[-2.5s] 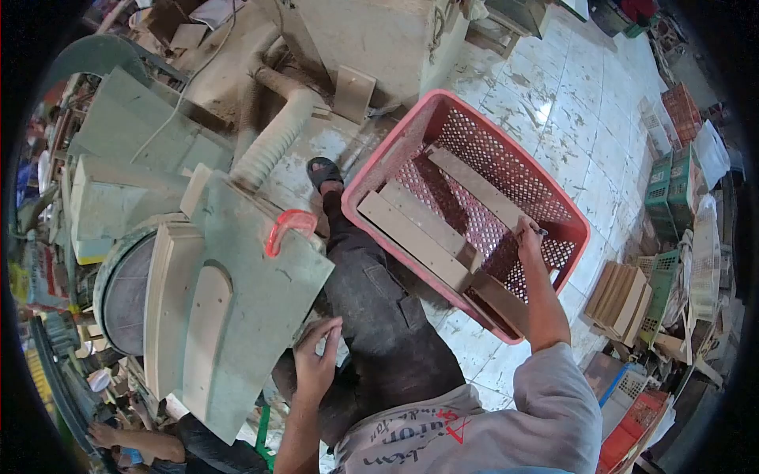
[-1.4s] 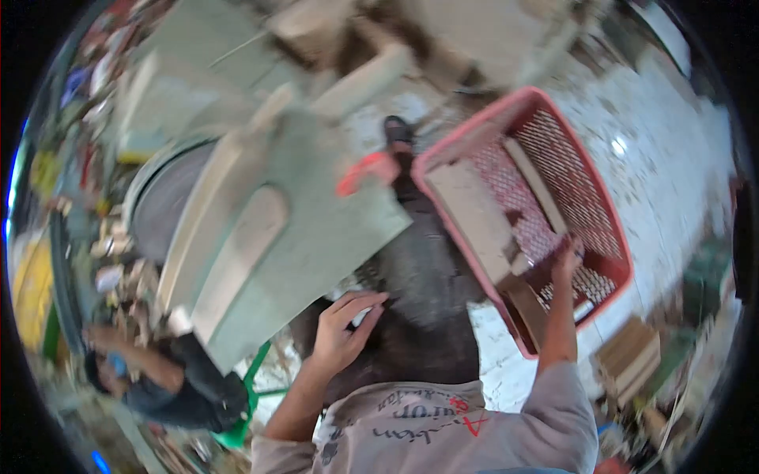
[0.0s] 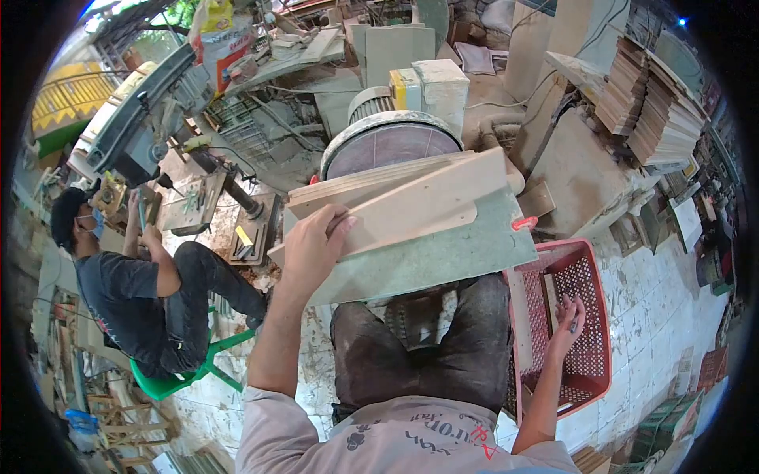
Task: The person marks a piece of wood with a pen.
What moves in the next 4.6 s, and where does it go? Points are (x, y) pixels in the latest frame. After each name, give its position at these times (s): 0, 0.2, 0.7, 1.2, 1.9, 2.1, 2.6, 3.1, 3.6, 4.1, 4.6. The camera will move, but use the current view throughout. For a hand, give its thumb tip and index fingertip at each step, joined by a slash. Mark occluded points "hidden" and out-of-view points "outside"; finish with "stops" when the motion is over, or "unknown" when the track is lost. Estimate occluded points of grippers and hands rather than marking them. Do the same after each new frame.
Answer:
square-ended wooden plank with holes: (397, 210) (417, 232) (425, 251) (412, 263) (408, 266) (396, 267) (385, 269) (393, 260) (395, 270) (388, 266) (391, 252)
blue and silver pen: (575, 328) (571, 313) (564, 307) (554, 311) (544, 310) (536, 301) (495, 226) (500, 221) (483, 233) (482, 234) (468, 202)
left hand: (351, 221)/(342, 213) (363, 242)/(356, 236) (379, 256)/(369, 253) (394, 269)/(386, 248) (444, 275)/(445, 245) (443, 273)/(439, 241) (443, 274)/(436, 246) (444, 252)/(442, 245) (439, 243)/(434, 234) (437, 244)/(431, 239) (444, 252)/(440, 232)
right hand: (575, 307)/(576, 298) (571, 288)/(570, 276) (562, 287)/(561, 274) (551, 288)/(550, 275) (537, 283)/(539, 271) (525, 274)/(531, 257) (480, 219)/(484, 200) (484, 222)/(487, 201) (477, 226)/(487, 202) (477, 226)/(484, 202) (496, 213)/(484, 190)

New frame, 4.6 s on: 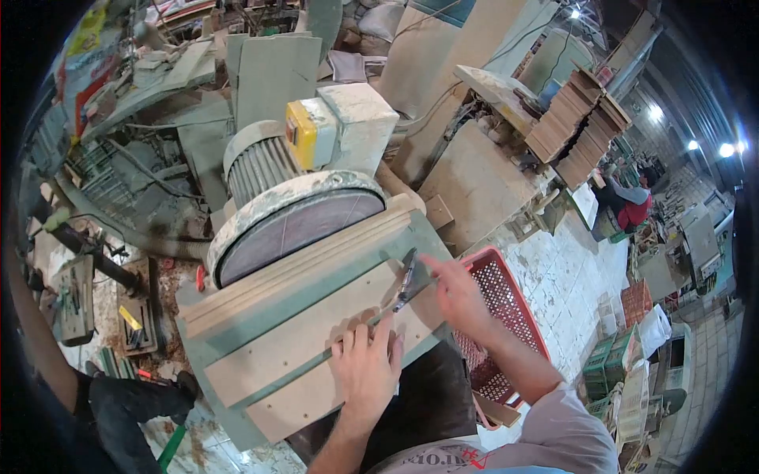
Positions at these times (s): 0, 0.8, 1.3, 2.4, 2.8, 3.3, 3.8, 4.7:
square-ended wooden plank with holes: (350, 372) (402, 322) (419, 317) (389, 352) (494, 405) stops
maroon sandpaper sheet: hidden hidden hidden (495, 181) (484, 271) (461, 314) (459, 317) (442, 308)
left hand: (398, 342)/(387, 320) (390, 339)/(381, 326) (390, 331)/(381, 317) (393, 336)/(389, 334) (482, 308)/(467, 271) (453, 314)/(430, 276) (456, 313)/(409, 267) (382, 302)/(373, 290)
right hand: (441, 280)/(427, 258) (501, 83)/(510, 83) (522, 92)/(527, 94) (502, 176)/(486, 166) (486, 297)/(486, 278) (490, 309)/(485, 303) (483, 330)/(483, 321) (508, 311)/(506, 306)

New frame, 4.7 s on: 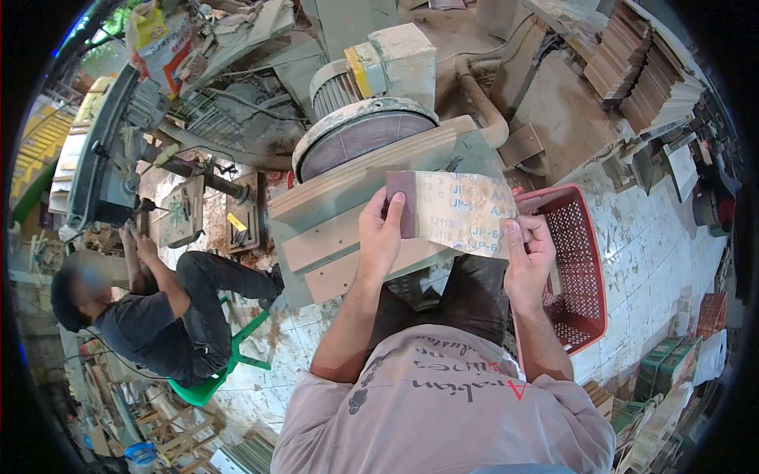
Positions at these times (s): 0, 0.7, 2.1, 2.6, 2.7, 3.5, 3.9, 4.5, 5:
square-ended wooden plank with holes: (401, 255) (401, 255) (401, 255) (415, 265) stops
maroon sandpaper sheet: (452, 211) (446, 209) (483, 284) (471, 254) (476, 242) (472, 270) (467, 251) (468, 274) (469, 273)
left hand: (407, 198)/(407, 190) (377, 192)/(378, 200) (436, 270)/(426, 276) (431, 279)/(424, 243) (429, 280)/(423, 243) (427, 280)/(419, 239) (426, 285)/(422, 246) (427, 285)/(420, 243) (427, 294)/(422, 243)
right hand: (507, 226)/(508, 222) (518, 224)/(517, 221) (468, 291)/(456, 259) (459, 269)/(449, 242) (458, 263)/(452, 238) (464, 277)/(454, 248) (457, 272)/(446, 243) (457, 279)/(451, 251) (457, 278)/(451, 250)

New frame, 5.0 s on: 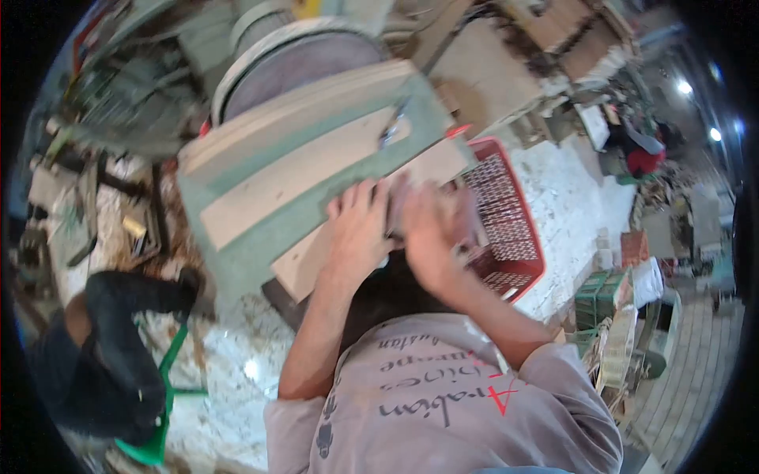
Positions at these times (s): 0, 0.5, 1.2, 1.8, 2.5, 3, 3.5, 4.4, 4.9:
square-ended wooden plank with holes: (374, 216) (382, 212) (389, 204) (400, 192) (398, 205) (397, 193) (394, 202) (386, 207) (386, 207)
maroon sandpaper sheet: (434, 213) (430, 199) (485, 57) hidden hidden hidden hidden hidden hidden
long sanding block with yellow edge: hidden hidden hidden hidden hidden (520, 149) (497, 221) (455, 213) (467, 207)
left hand: (396, 242)/(386, 180) (395, 247)/(385, 181) (402, 235)/(386, 179) (398, 235)/(382, 182) (391, 235)/(377, 185) (393, 230)/(383, 180) (395, 222)/(393, 178) (425, 191)/(423, 186) (426, 199)/(430, 199)
right hand: (421, 221)/(410, 191) (411, 223)/(408, 192) (479, 79)/(487, 79) (490, 6)/(491, 3) (529, 56)/(533, 48) (560, 158)/(551, 148) (534, 178)/(514, 165) (521, 195)/(465, 195) (513, 202)/(493, 187)

